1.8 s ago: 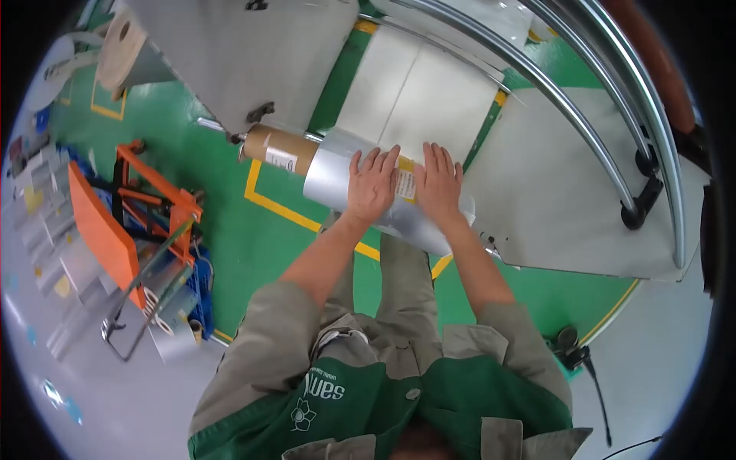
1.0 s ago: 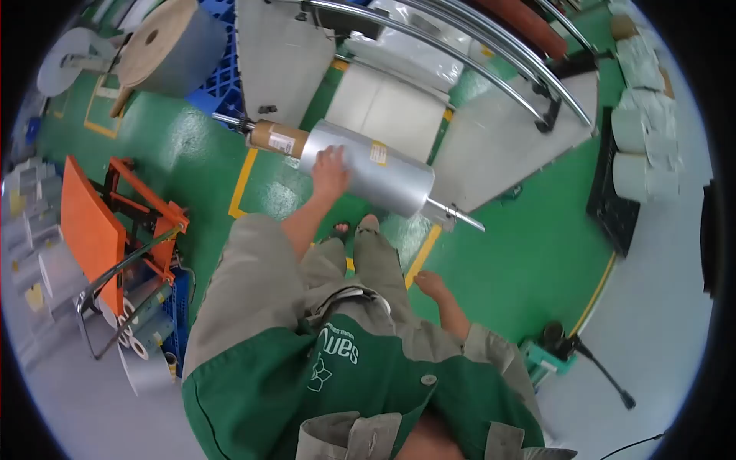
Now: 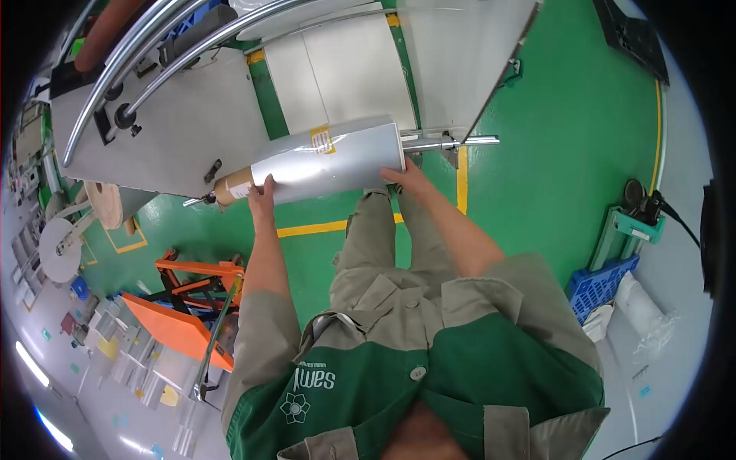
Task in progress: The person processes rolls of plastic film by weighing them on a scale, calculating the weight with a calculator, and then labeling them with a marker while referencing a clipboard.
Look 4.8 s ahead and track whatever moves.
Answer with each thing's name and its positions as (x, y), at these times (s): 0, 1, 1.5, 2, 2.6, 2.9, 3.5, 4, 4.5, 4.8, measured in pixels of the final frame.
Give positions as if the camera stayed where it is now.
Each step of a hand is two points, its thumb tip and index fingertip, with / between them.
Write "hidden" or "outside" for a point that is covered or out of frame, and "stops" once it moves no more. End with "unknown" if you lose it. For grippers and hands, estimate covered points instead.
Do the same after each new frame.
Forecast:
silver plastic film roll: (330, 160) (358, 161) (398, 198) (558, 186) (607, 186) (608, 180) (544, 212) (418, 341) (257, 366) (178, 324)
left hand: (270, 178)/(256, 186) (275, 169)/(285, 171) (293, 191)/(309, 191) (503, 168)/(485, 170) (585, 139)/(574, 157) (593, 126)/(582, 143) (597, 372)/(604, 333) (402, 450)/(393, 426) outside/(258, 445) outside
right hand: (382, 173)/(392, 159) (416, 156)/(426, 151) (484, 229)/(485, 208) (634, 202)/(624, 188) (655, 228)/(648, 218) (660, 217)/(646, 203) (607, 183)/(581, 172) (526, 294)/(503, 274) (283, 301)/(275, 294) (163, 338)/(167, 335)

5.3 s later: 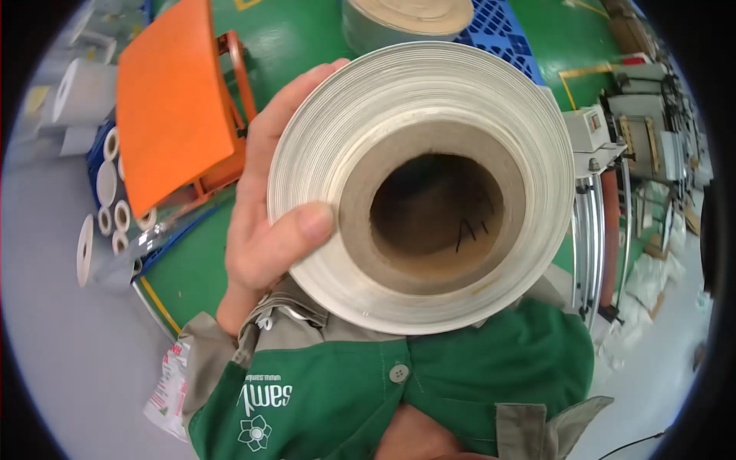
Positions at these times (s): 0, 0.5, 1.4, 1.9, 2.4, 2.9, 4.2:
silver plastic film roll: (421, 193) outside outside outside outside hidden hidden
right hand: (476, 140)/(445, 123) (430, 15)/(404, 13) outside outside unknown

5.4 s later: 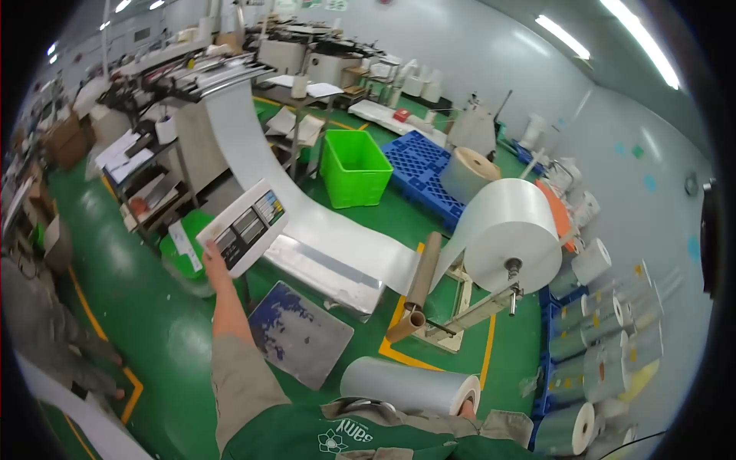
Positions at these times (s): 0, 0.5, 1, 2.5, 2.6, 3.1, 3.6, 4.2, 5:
silver plastic film roll: (411, 389) (409, 394) (399, 387) (353, 339) (353, 338) (349, 346) (348, 354) (345, 340) (350, 353)
left hand: (210, 240)/(212, 245) (208, 242)/(213, 248) (311, 352)/(326, 365) (269, 341)/(295, 347) (273, 341)/(298, 344) (272, 355)/(297, 356) (274, 355)/(294, 360) (291, 313)/(299, 331) (304, 349)/(307, 365)
right hand: (438, 393)/(446, 378) (434, 410)/(445, 399) (426, 410)/(437, 397) (405, 299)/(390, 309) (400, 299)/(387, 309) (395, 306)/(384, 316) (393, 314)/(384, 324) (392, 314)/(383, 324) (388, 319)/(380, 328)

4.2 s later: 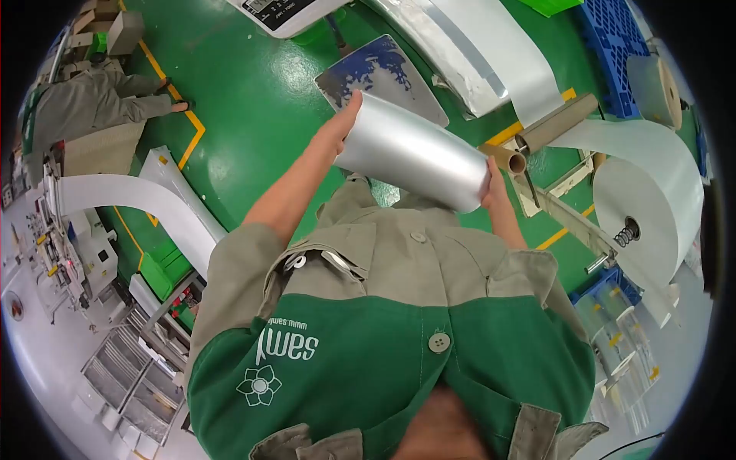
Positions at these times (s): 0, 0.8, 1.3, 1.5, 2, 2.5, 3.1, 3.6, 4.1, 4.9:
silver plastic film roll: (414, 152) (409, 171) (406, 171) (405, 172) (399, 168) (375, 127) (367, 116) (392, 109) (413, 118) (413, 121)
left hand: (355, 95)/(364, 113) (351, 147)/(355, 159) (345, 151)/(354, 161) (346, 152)/(352, 162) (349, 155)/(350, 161) (350, 118)/(340, 120) (364, 109)/(351, 109) (409, 125)/(391, 115) (422, 140)/(416, 127) (297, 193)/(295, 194)
right hand: (489, 155)/(473, 157) (480, 157)/(467, 158) (478, 159)/(465, 159) (476, 160)/(464, 160) (464, 157)/(455, 160) (434, 116)/(425, 127) (417, 107)/(411, 116) (416, 114)/(414, 114) (448, 121)/(440, 125) (464, 153)/(462, 159)

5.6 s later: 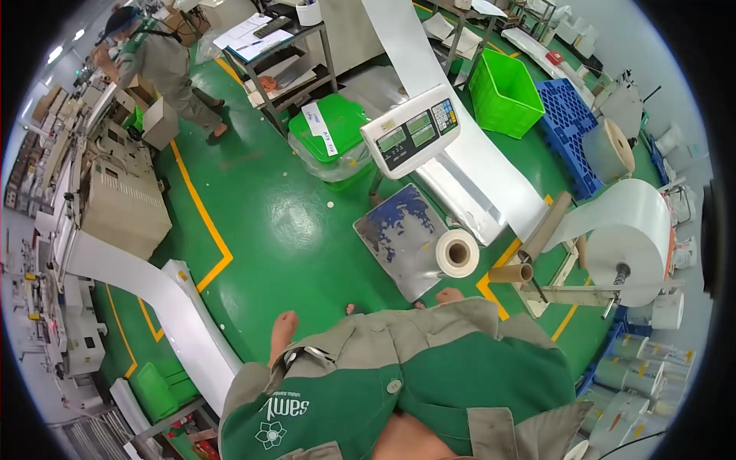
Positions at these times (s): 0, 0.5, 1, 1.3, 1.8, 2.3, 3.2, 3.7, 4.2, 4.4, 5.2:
left hand: (293, 314)/(296, 315) (276, 324)/(275, 328) (232, 253)/(236, 258) (224, 230)/(226, 234) (194, 157)/(196, 161) (210, 114)/(213, 118) (222, 79)/(224, 85) (216, 92)/(216, 99) (219, 88)/(219, 94) (218, 90)/(219, 96) (219, 95)/(218, 97)
right hand: (436, 297)/(438, 298) (403, 287)/(407, 287) (301, 193)/(305, 199) (292, 161)/(295, 166) (231, 99)/(236, 102) (237, 45)/(237, 39) (245, 37)/(248, 32) stops

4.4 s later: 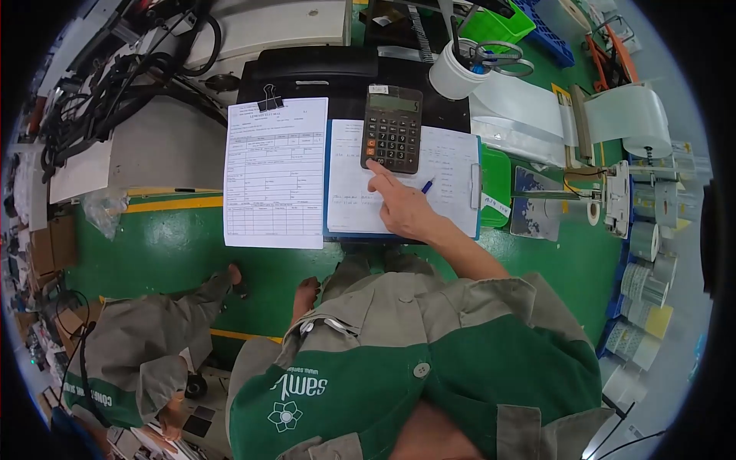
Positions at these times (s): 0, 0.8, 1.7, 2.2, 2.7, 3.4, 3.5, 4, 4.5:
right hand: (390, 205)/(377, 190) (405, 198)/(395, 183) (429, 192)/(421, 176) (428, 187)/(418, 173) (400, 192)/(388, 178) (424, 179)/(414, 165) (426, 172)/(416, 157) (423, 165)/(412, 152) (418, 194)/(407, 180)

